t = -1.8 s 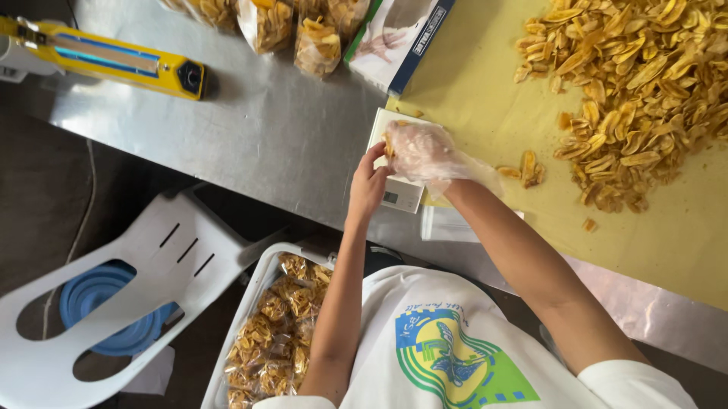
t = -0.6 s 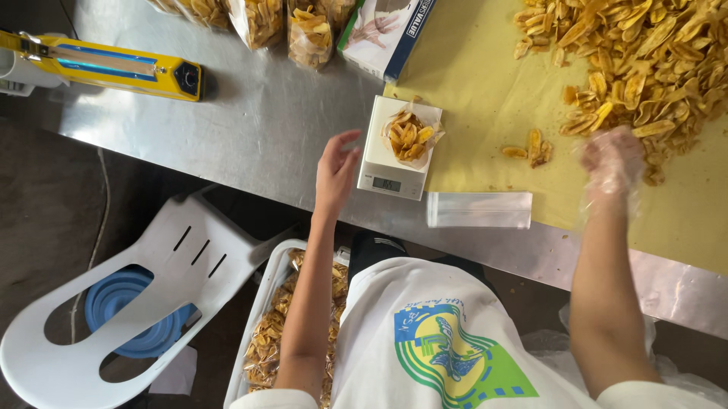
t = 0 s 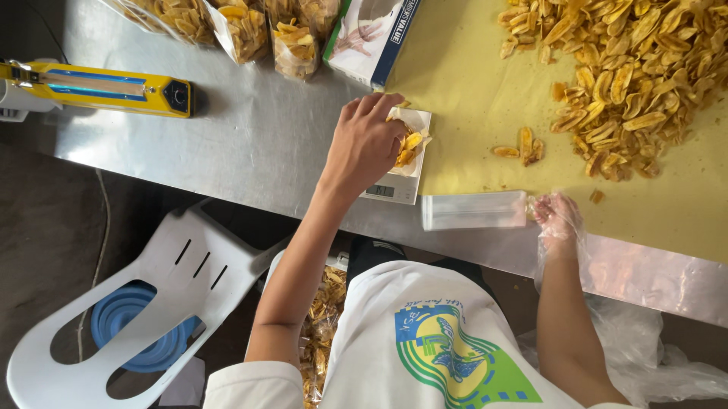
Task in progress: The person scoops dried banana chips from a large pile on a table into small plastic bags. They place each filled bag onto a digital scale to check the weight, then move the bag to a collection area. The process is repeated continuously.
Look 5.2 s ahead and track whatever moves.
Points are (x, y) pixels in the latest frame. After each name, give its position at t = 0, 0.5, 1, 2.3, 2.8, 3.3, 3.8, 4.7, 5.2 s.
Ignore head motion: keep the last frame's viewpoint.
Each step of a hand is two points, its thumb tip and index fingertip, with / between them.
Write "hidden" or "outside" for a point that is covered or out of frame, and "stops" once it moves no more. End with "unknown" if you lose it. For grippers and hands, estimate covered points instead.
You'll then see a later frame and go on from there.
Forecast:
clear plastic bag of banana chips: (407, 144) (310, 87) outside hidden hidden hidden hidden hidden hidden
small clear plastic chip bag: hidden hidden hidden hidden hidden (479, 218) (523, 223) (545, 201) (567, 226)
left hand: (392, 135)/(395, 137) (253, 66)/(286, 30) outside (490, 232)/(493, 224) (481, 227)/(494, 215) (481, 223)/(485, 217) (508, 224)/(510, 219) (530, 240)/(561, 229) (527, 247)/(560, 236)
right hand: (559, 190)/(555, 189) (550, 190)/(543, 192) (550, 177)/(541, 184) (572, 257)/(568, 258) (556, 248)/(553, 249) (540, 217)/(537, 219) (544, 214)/(541, 216) (553, 193)/(545, 176) (573, 173)/(569, 171)

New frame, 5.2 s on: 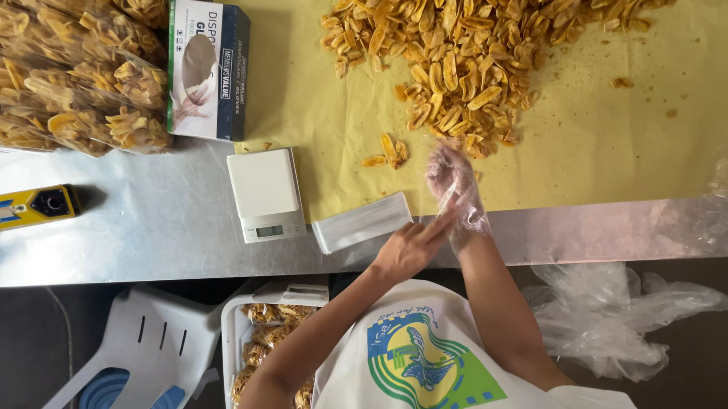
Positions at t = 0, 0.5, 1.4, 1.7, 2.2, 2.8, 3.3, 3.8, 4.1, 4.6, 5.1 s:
small clear plastic chip bag: (455, 202) (399, 187) (430, 85) (448, 73) (440, 70) (454, 69) (435, 75) (439, 76) (440, 72) (386, 113) (239, 162)
handful of banana chips: hidden hidden (495, 68) (512, 48) (550, 56) hidden hidden hidden hidden hidden hidden
handful of banana chips: hidden hidden hidden hidden hidden hidden (538, 48) (520, 32) (504, 39) hidden hidden
left hand: (427, 239)/(447, 217) (419, 218)/(422, 196) (408, 114)/(415, 77) (429, 108)/(429, 58) (468, 92)/(460, 47) (442, 100)/(446, 40) (424, 106)/(425, 61) (440, 104)/(433, 56) (449, 100)/(443, 50) (367, 135)/(375, 88) (231, 197)/(213, 158)
right hand: (442, 149)/(441, 147) (449, 179)/(430, 178) (519, 54)/(473, 30) (544, 42)/(517, 16) (581, 51)/(564, 35) (585, 81)/(572, 79) (572, 27)/(542, 33) (555, 15)/(530, 11) (525, 34)/(518, 23) (570, 72)/(579, 62) (469, 30)/(493, 7)

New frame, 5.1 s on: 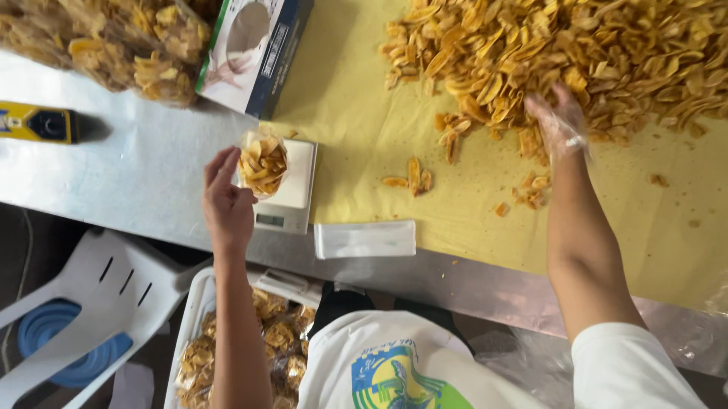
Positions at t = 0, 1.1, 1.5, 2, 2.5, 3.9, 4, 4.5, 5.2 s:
small clear plastic chip bag: (262, 162) (264, 162) (266, 161) (283, 151) (286, 195) (290, 188) stops
small handful of banana chips: hidden (527, 131) (335, 112) hidden hidden hidden hidden hidden hidden
left hand: (242, 194)/(237, 151) (242, 149)/(239, 132) (229, 152)/(229, 134) (257, 154)/(259, 135) (264, 209)/(264, 175) (247, 227)/(246, 209) (246, 236)/(243, 217) stops
right hand: (525, 101)/(553, 86) (509, 136)/(518, 121) (368, 136)/(338, 101) (339, 138)/(310, 106) (440, 176)/(464, 162) (500, 162)/(526, 154) (529, 167)/(554, 160) (517, 155)/(526, 147) (329, 184)/(332, 175)

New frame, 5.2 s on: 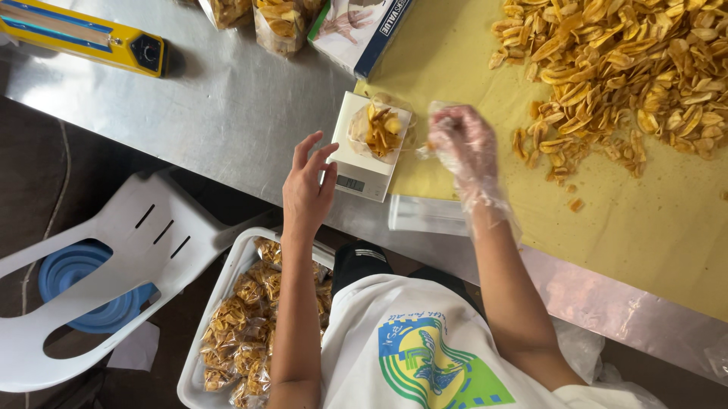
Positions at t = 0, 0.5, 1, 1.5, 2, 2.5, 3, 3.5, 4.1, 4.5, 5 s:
small clear plastic chip bag: (379, 130) (379, 130) (379, 130) (379, 130) (386, 123) (331, 95) (173, 9) outside stops
single long banana chip: hidden hidden (462, 168) (507, 139) (492, 203) hidden hidden hidden hidden hidden hidden
left hand: (332, 163)/(335, 146) (335, 154)/(339, 137) (295, 156)/(291, 139) (265, 131)/(257, 108) (363, 149)/(353, 124) (284, 103)/(293, 60) outside (426, 169)/(439, 165) (455, 222)/(460, 209) (451, 217)/(453, 207) (464, 214)/(471, 207)
right hand: (434, 125)/(440, 117) (444, 121)/(455, 104) (465, 171)/(472, 169) (525, 144)/(532, 150) (507, 193)/(506, 192) (523, 181)/(525, 178) (504, 184)/(506, 182) (547, 209)/(560, 202) (527, 238)/(531, 232) (516, 233)/(517, 229) (511, 237)/(511, 234)

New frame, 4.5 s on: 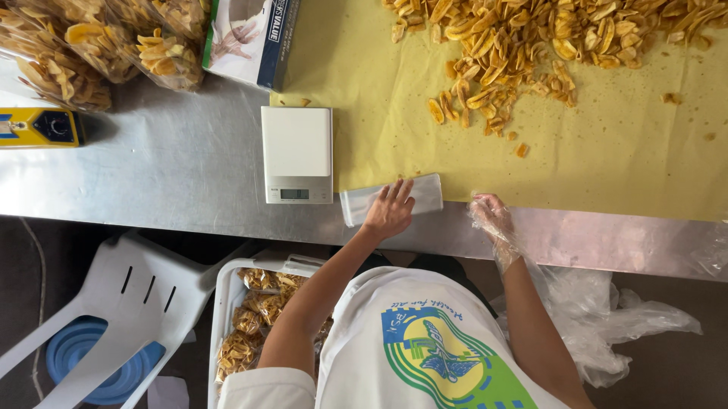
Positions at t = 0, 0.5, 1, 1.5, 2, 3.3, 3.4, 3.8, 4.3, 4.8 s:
small clear plastic chip bag: hidden hidden (413, 206) (398, 204) (436, 213) (520, 82) (523, 71) (526, 56) (529, 54) (500, 55)
handful of banana chips: hidden hidden hidden hidden hidden hidden hidden hidden (608, 25) (571, 55)
left hand: (406, 211)/(405, 201) (418, 204)/(422, 194) (412, 202)/(432, 189) (394, 197)/(413, 192) (433, 185)/(433, 177) (487, 114)/(506, 77) (488, 103)/(505, 62) (507, 88)/(512, 40) (515, 88)/(516, 34) (520, 86)/(525, 27)
right hand: (474, 204)/(474, 199) (470, 209)/(471, 206) (458, 206)/(457, 197) (456, 188)/(455, 180) (462, 161)/(456, 156) (705, 76)/(685, 61) outside/(719, 50) outside (619, 24)/outside (615, 55)/(622, 30)

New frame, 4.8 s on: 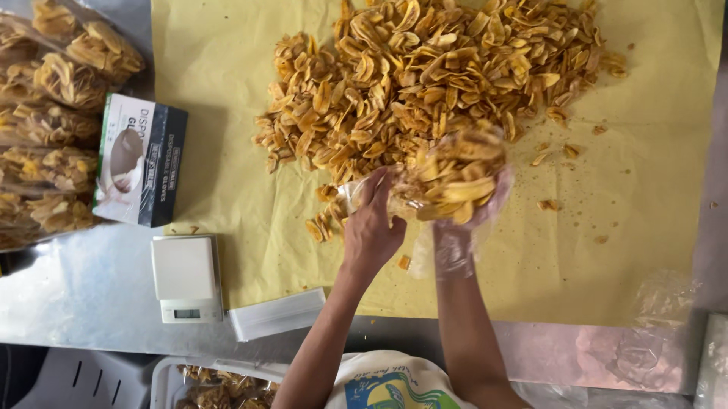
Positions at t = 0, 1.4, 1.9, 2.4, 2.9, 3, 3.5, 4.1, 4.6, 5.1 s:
small clear plastic chip bag: (370, 195) (359, 213) (357, 222) (292, 274) (202, 269) (197, 269) (165, 273) (171, 274) (177, 272) (194, 264)
handful of banana chips: hidden (434, 151) (390, 213) hidden hidden hidden hidden hidden hidden hidden
small handful of banana chips: hidden hidden hidden hidden hidden hidden hidden (413, 185) (411, 187) (376, 208)
left hand: (395, 219)/(387, 172) (353, 240)/(347, 190) (361, 241)/(347, 198) (275, 285)/(273, 247) (182, 294)/(170, 251) (177, 298)/(166, 256) (157, 305)/(141, 268) (155, 301)/(151, 282) (170, 286)/(155, 254) (205, 290)/(179, 268)
right hand: (490, 178)/(498, 153) (461, 137)/(438, 128) (371, 223)/(392, 179) (502, 222)/(520, 207) (425, 171)/(455, 146) (404, 170)/(433, 140) (396, 196)/(409, 158) (407, 198)/(418, 171) (405, 192)/(413, 179) (373, 216)/(379, 205)

